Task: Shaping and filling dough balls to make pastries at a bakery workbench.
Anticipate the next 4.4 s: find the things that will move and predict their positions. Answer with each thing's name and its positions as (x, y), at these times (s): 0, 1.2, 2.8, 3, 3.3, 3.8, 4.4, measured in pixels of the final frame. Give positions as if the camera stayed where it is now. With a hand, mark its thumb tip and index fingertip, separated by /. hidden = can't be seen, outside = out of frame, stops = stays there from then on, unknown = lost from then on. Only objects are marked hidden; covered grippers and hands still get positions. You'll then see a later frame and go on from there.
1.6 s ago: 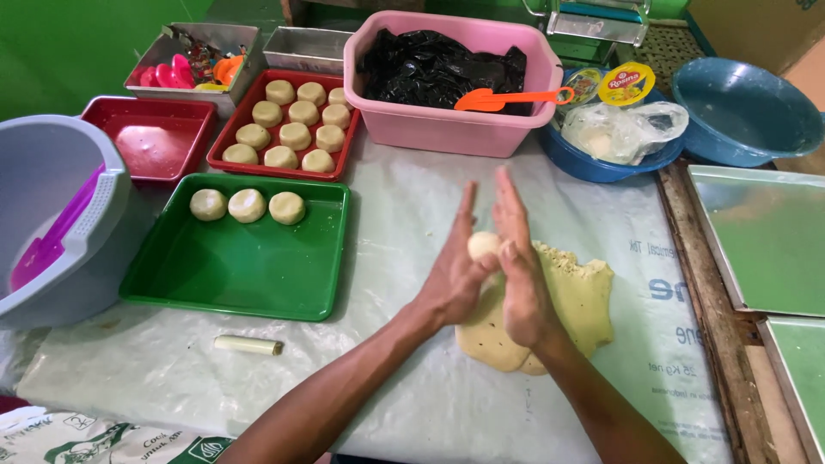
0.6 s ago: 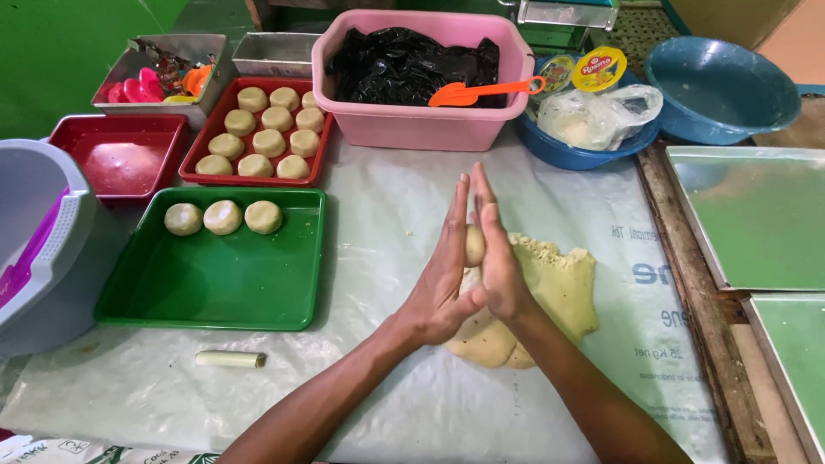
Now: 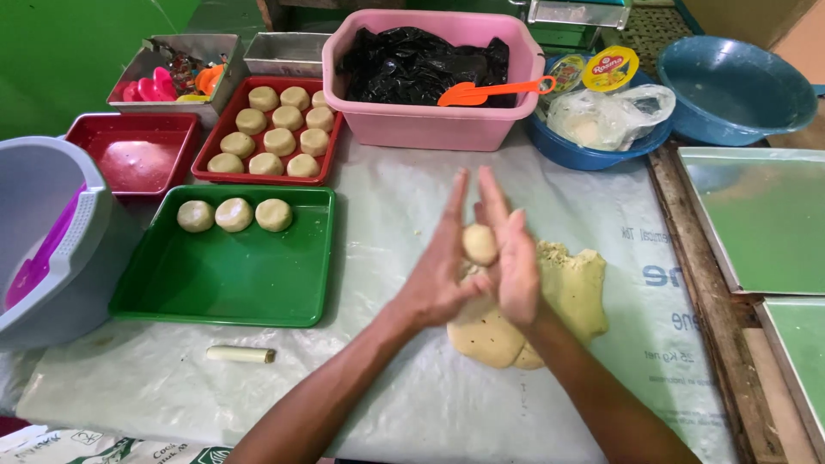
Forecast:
small pale dough ball: (480, 244) hidden (472, 264) (424, 250) (482, 249) (434, 245) (449, 246)
left hand: (496, 291)/(461, 174) (442, 248)/(425, 168) (473, 284)/(468, 190) (398, 224)/(393, 155) (490, 273)/(463, 188) (416, 216)/(398, 154) (434, 218)/(443, 221)
right hand: (517, 202)/(483, 160) (448, 239)/(414, 209) (490, 227)/(466, 189) (434, 268)/(428, 215) (505, 233)/(492, 160) (450, 243)/(427, 203) (455, 284)/(438, 192)

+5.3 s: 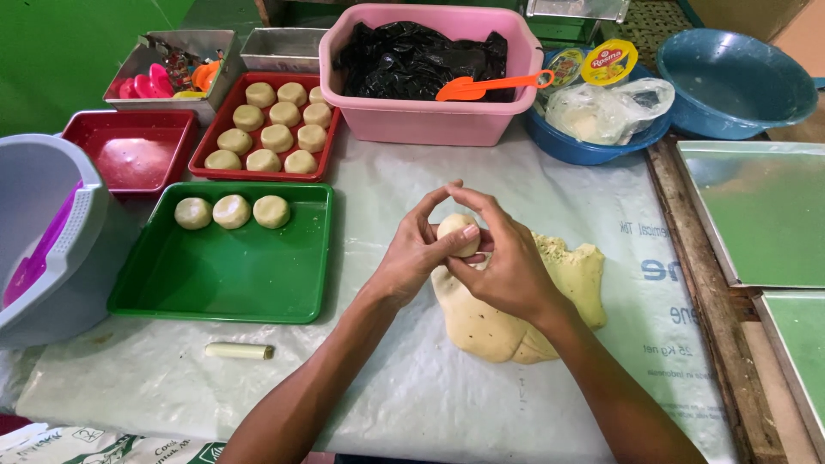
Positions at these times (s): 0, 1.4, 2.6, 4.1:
small pale dough ball: (458, 235) (477, 242) (478, 241) (456, 220)
left hand: (475, 232)/(460, 187) (479, 248)/(464, 191) (482, 253)/(469, 194) (478, 223)/(468, 208)
right hand: (448, 256)/(450, 192) (454, 249)/(456, 229) (453, 247)/(457, 228) (451, 246)/(450, 192)

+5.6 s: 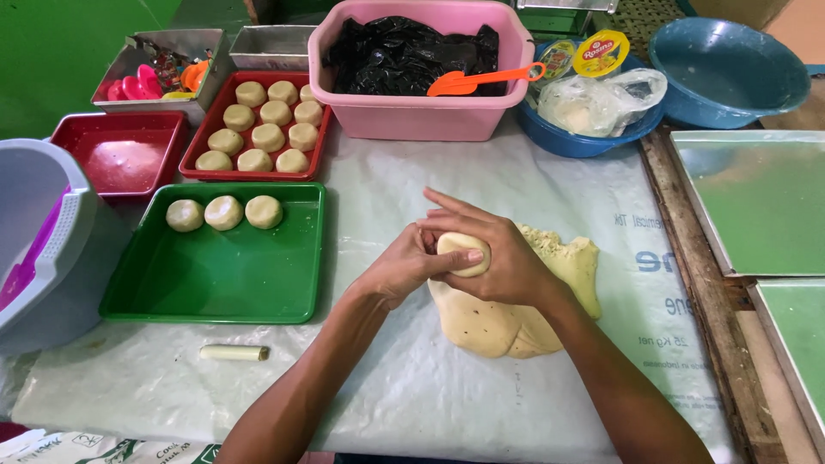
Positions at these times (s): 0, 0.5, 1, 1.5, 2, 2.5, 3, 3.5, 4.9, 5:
small pale dough ball: (463, 254) (458, 248) (467, 239) (467, 238) (475, 235) (479, 240) (465, 251) (468, 245) (448, 233) (444, 232)
left hand: (477, 255)/(475, 250) (468, 237)/(448, 185) (481, 253)/(446, 178) (471, 236)/(437, 180) (478, 249)/(447, 190) (465, 236)/(442, 192) (467, 240)/(442, 184) (480, 264)/(449, 179) (455, 216)/(451, 188) (445, 206)/(455, 193)
right hand: (437, 273)/(424, 215) (430, 270)/(432, 229) (437, 257)/(442, 222) (437, 255)/(443, 230) (441, 242)/(453, 228) (440, 240)/(449, 227) (433, 261)/(435, 242) (440, 260)/(441, 231) (432, 267)/(434, 209) (433, 263)/(432, 206)

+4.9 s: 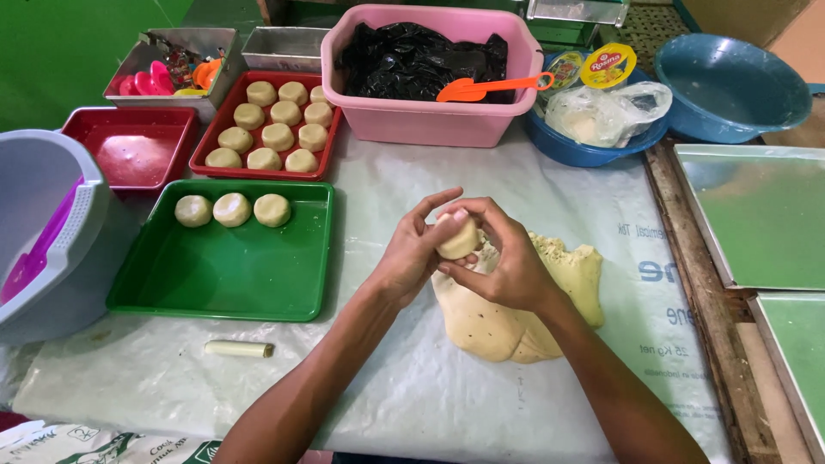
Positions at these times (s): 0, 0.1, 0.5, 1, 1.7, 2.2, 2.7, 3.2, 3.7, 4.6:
small pale dough ball: (455, 236) (452, 234) (453, 230) (443, 238) (442, 239) (440, 239) (439, 240) (441, 244) (447, 243) (450, 229)
left hand: (463, 219)/(459, 191) (454, 209)/(463, 196) (484, 246)/(463, 200) (485, 255)/(467, 243) (482, 258)/(474, 246) (484, 252)/(470, 245) (477, 250)/(468, 242) (480, 260)/(474, 244) (484, 261)/(475, 244) (461, 220)/(433, 191)
right hand: (439, 268)/(443, 211) (440, 265)/(442, 208) (463, 235)/(445, 211) (455, 239)/(435, 226) (453, 245)/(431, 223) (439, 252)/(435, 222) (441, 250)/(426, 215) (437, 252)/(425, 226) (439, 248)/(435, 232) (439, 247)/(449, 212)

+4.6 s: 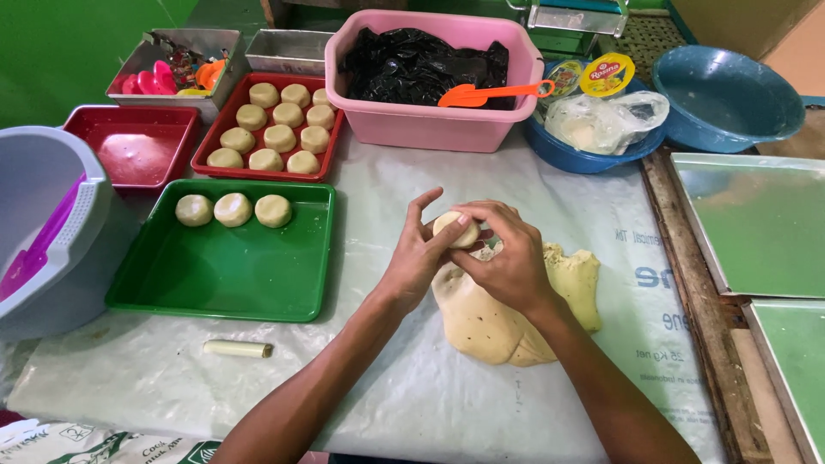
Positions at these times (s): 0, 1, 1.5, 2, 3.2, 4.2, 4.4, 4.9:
small pale dough ball: (455, 229) (480, 250) (484, 253) (473, 225) (466, 230) (455, 227) (459, 229) (448, 254)
left hand: (466, 220)/(438, 191) (486, 261)/(453, 190) (486, 250)/(457, 186) (468, 225)/(465, 196) (470, 224)/(477, 192) (436, 206)/(469, 193) (442, 206)/(471, 199) (456, 205)/(467, 220)
right hand: (443, 247)/(455, 212) (447, 256)/(450, 242) (449, 256)/(451, 239) (457, 252)/(465, 191) (456, 248)/(466, 193) (449, 260)/(459, 195) (446, 253)/(458, 207) (428, 267)/(449, 219)

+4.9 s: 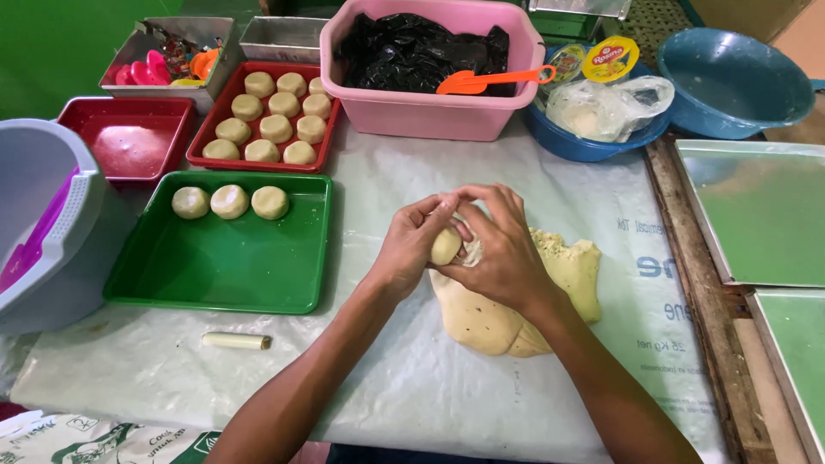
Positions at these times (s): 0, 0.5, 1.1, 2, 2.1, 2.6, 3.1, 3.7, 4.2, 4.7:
small pale dough ball: (445, 245) (420, 250) (453, 232) hidden hidden hidden (431, 241) (508, 244) (463, 274) (435, 255)
left hand: (452, 195)/(463, 210) (411, 179)/(427, 245) (400, 186)/(457, 200) (453, 200)/(471, 206) (458, 195)/(477, 224) (397, 179)/(418, 241) (398, 186)/(429, 227) (402, 186)/(471, 198) (465, 263)/(461, 198) (415, 224)/(404, 155)
right hand: (424, 258)/(445, 209) (435, 255)/(437, 191) (431, 244)/(443, 188) (399, 284)/(434, 197) (408, 270)/(438, 195) (452, 236)/(444, 193) (412, 270)/(417, 215) (465, 213)/(479, 243) (460, 289)/(462, 187) (459, 271)/(445, 190)

